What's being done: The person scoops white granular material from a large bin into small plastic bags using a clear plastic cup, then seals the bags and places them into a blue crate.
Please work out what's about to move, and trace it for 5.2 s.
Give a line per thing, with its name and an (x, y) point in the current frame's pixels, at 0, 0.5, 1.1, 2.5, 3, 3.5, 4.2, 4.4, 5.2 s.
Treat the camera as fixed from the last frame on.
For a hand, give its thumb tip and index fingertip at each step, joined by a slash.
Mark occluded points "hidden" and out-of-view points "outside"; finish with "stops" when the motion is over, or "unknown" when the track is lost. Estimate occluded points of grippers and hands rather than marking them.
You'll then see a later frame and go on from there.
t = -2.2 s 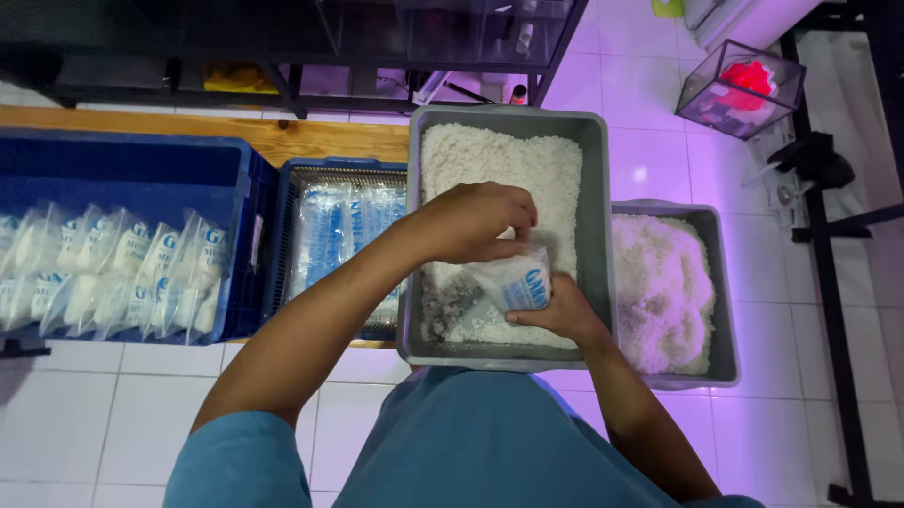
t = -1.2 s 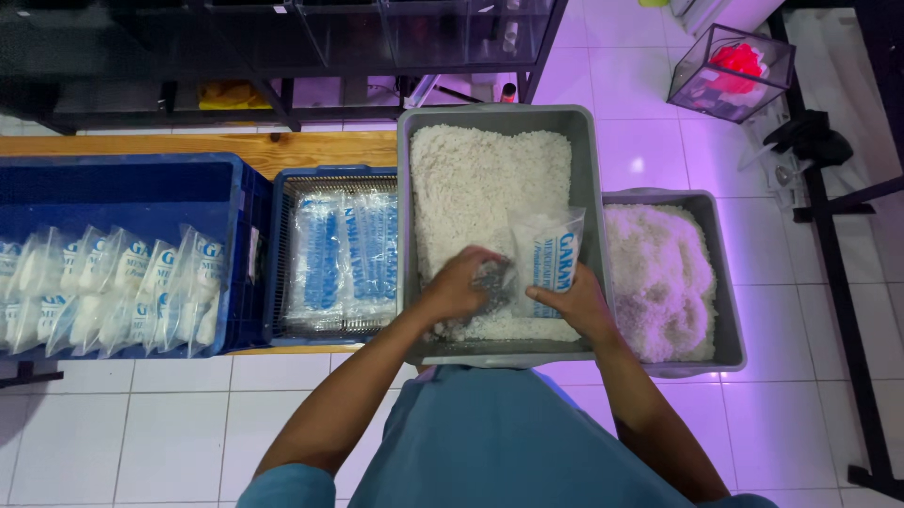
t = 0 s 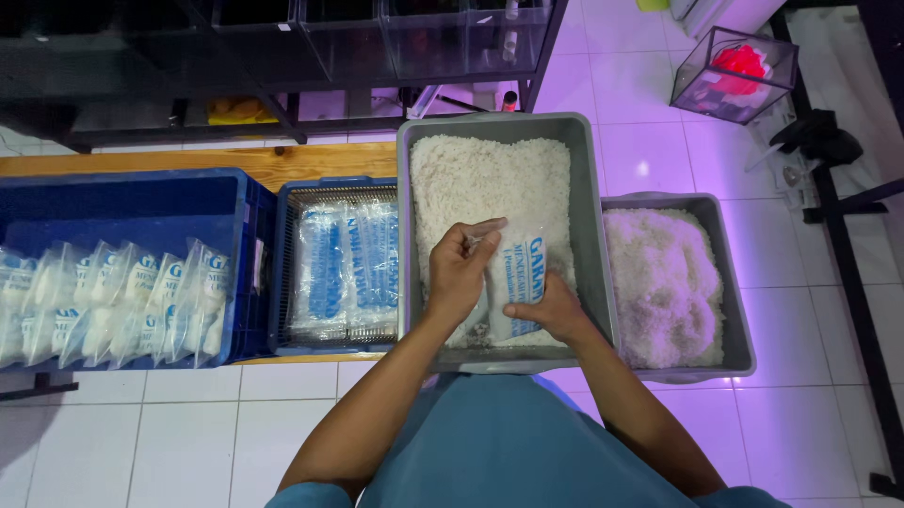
small plastic bag with blue print: (520, 282) (510, 280) (483, 297) (463, 293) (447, 302) (423, 309) (401, 295) (317, 317) outside
left hand: (496, 233)/(495, 234) (499, 266)/(497, 270) (464, 269)/(467, 278) (466, 284)/(467, 281) (458, 297)/(456, 292) (444, 292)/(444, 295) (418, 286)/(427, 285) (369, 281)/(383, 285) (54, 331)/(42, 319)
right hand: (502, 310)/(506, 289) (531, 273)/(533, 257) (513, 281)/(517, 274) (492, 282)/(494, 285) (484, 293)/(486, 292) (469, 292)/(482, 295) (456, 282)/(456, 284) (423, 292)/(432, 284) (127, 307)/(149, 307)

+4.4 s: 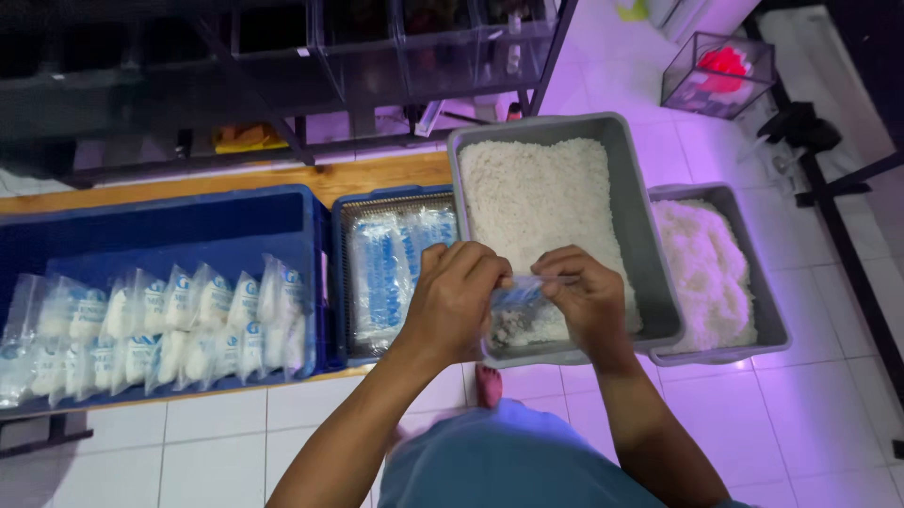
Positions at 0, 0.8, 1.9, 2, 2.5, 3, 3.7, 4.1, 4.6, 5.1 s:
small plastic bag with blue print: (520, 296) (101, 395) outside outside outside outside outside (43, 322) (15, 321) (15, 321)
left hand: (495, 275)/(508, 278) (203, 346)/(189, 336) outside outside outside outside (29, 288)/(77, 304) (88, 291)/(120, 311) (36, 264)/(73, 270) (88, 302)/(101, 292)
right hand: (540, 283)/(542, 276) (264, 319)/(278, 319) outside outside outside outside outside/(2, 283) outside outside (211, 287)/(216, 271)

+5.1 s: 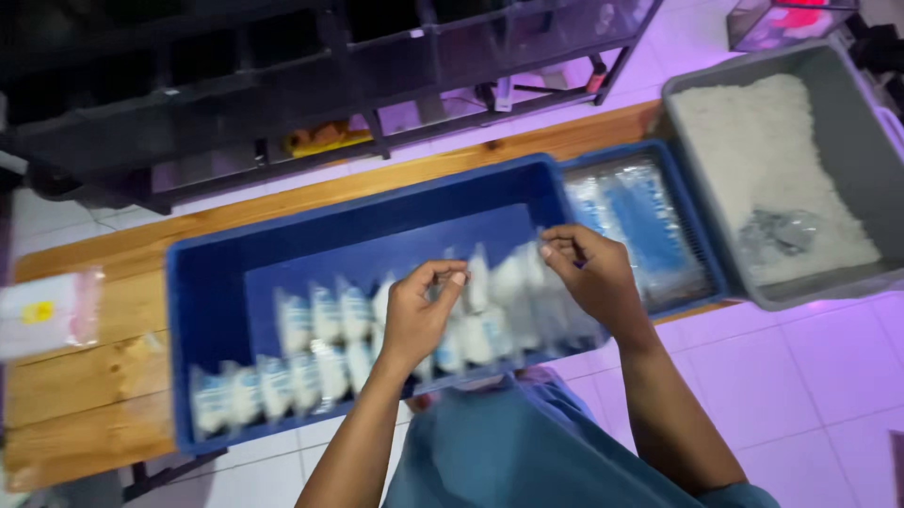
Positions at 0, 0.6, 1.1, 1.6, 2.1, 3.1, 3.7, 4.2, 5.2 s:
small plastic bag with blue print: hidden (637, 219) (643, 216) (810, 223) outside outside outside outside outside
clear plastic cup: (791, 231) (791, 231) (791, 231) (791, 231) (791, 231) (791, 231) (791, 231) (791, 231) (769, 186)
left hand: (459, 277)/(465, 266) (595, 286)/(598, 281) (624, 287)/(627, 283) (693, 266)/(700, 254) (795, 237)/(791, 222) (833, 249)/(845, 189) outside outside/(897, 145) (861, 233)/(797, 197)
right hand: (545, 250)/(545, 233) (611, 309)/(597, 277) (615, 291)/(599, 283) (656, 272)/(656, 264) (756, 236)/(750, 220) (808, 228)/(819, 209) outside outside (781, 198)/(780, 173)

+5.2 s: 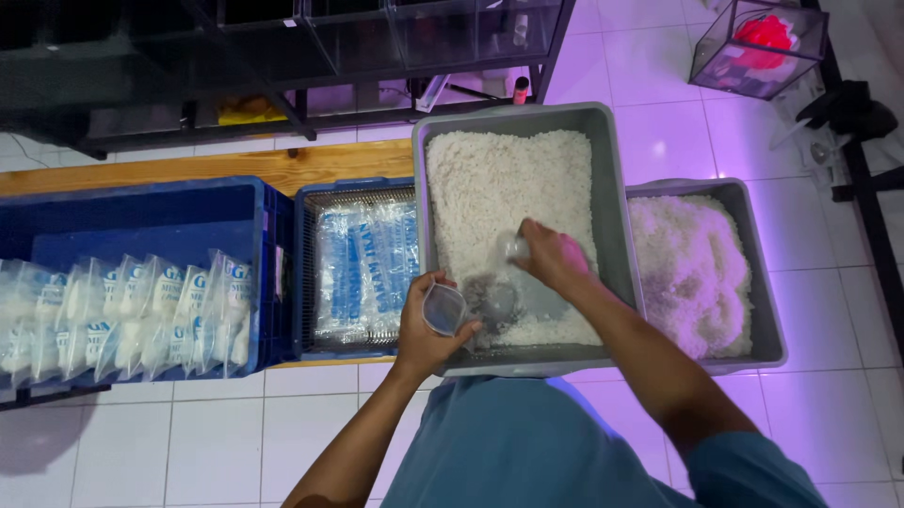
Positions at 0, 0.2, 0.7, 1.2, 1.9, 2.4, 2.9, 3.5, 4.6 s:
small plastic bag with blue print: (444, 309) (438, 314) (438, 318) (509, 281) (486, 294) (479, 307) (506, 298) (517, 284) (499, 290)
clear plastic cup: (517, 250) (494, 255) (494, 307) (558, 248) (538, 244) (556, 299) (564, 275) (536, 272) (545, 233)
left hand: (481, 327)/(441, 275) (477, 333)/(437, 282) (480, 345)/(436, 285) (535, 294)/(494, 253) (514, 308)/(475, 265) (507, 323)/(472, 277) (528, 316)/(495, 267) (536, 301)/(503, 255) (520, 304)/(481, 263)
right hand: (516, 265)/(524, 239) (488, 268)/(489, 236) (491, 312)/(500, 283) (551, 257)/(565, 216) (536, 265)/(549, 209) (587, 307)/(561, 297) (566, 272)/(565, 240) (549, 290)/(540, 247) (535, 232)/(554, 214)

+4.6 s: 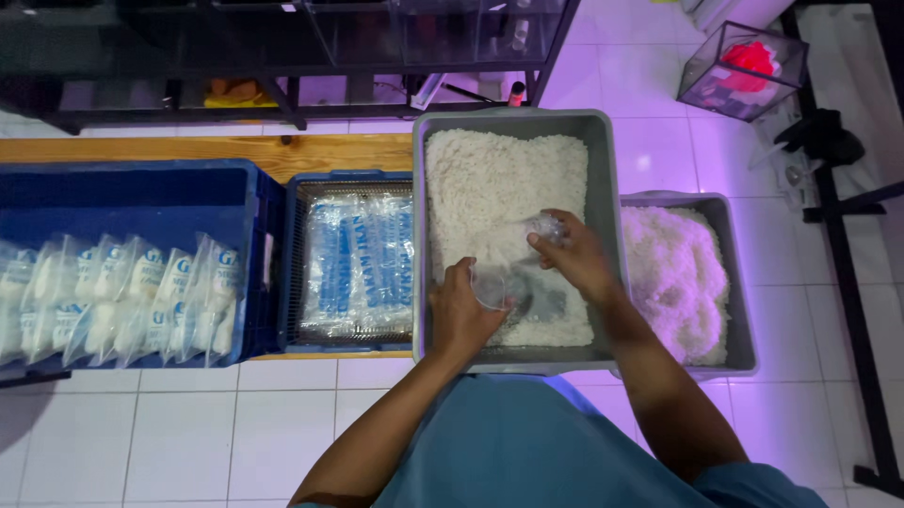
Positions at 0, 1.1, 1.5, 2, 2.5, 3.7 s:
small plastic bag with blue print: (489, 288) (465, 308) (469, 308) (499, 296) (496, 295) (508, 292)
clear plastic cup: (537, 234) (536, 227) (523, 296) (546, 260) (523, 274) (555, 262)
left hand: (509, 303)/(473, 260) (490, 324)/(456, 280) (495, 322)/(459, 280) (518, 313)/(485, 267) (515, 312)/(480, 268) (528, 314)/(493, 265)
right hand: (528, 232)/(546, 216) (540, 237)/(530, 206) (537, 309)/(523, 284) (551, 273)/(556, 227) (543, 288)/(535, 244) (557, 276)/(565, 233)

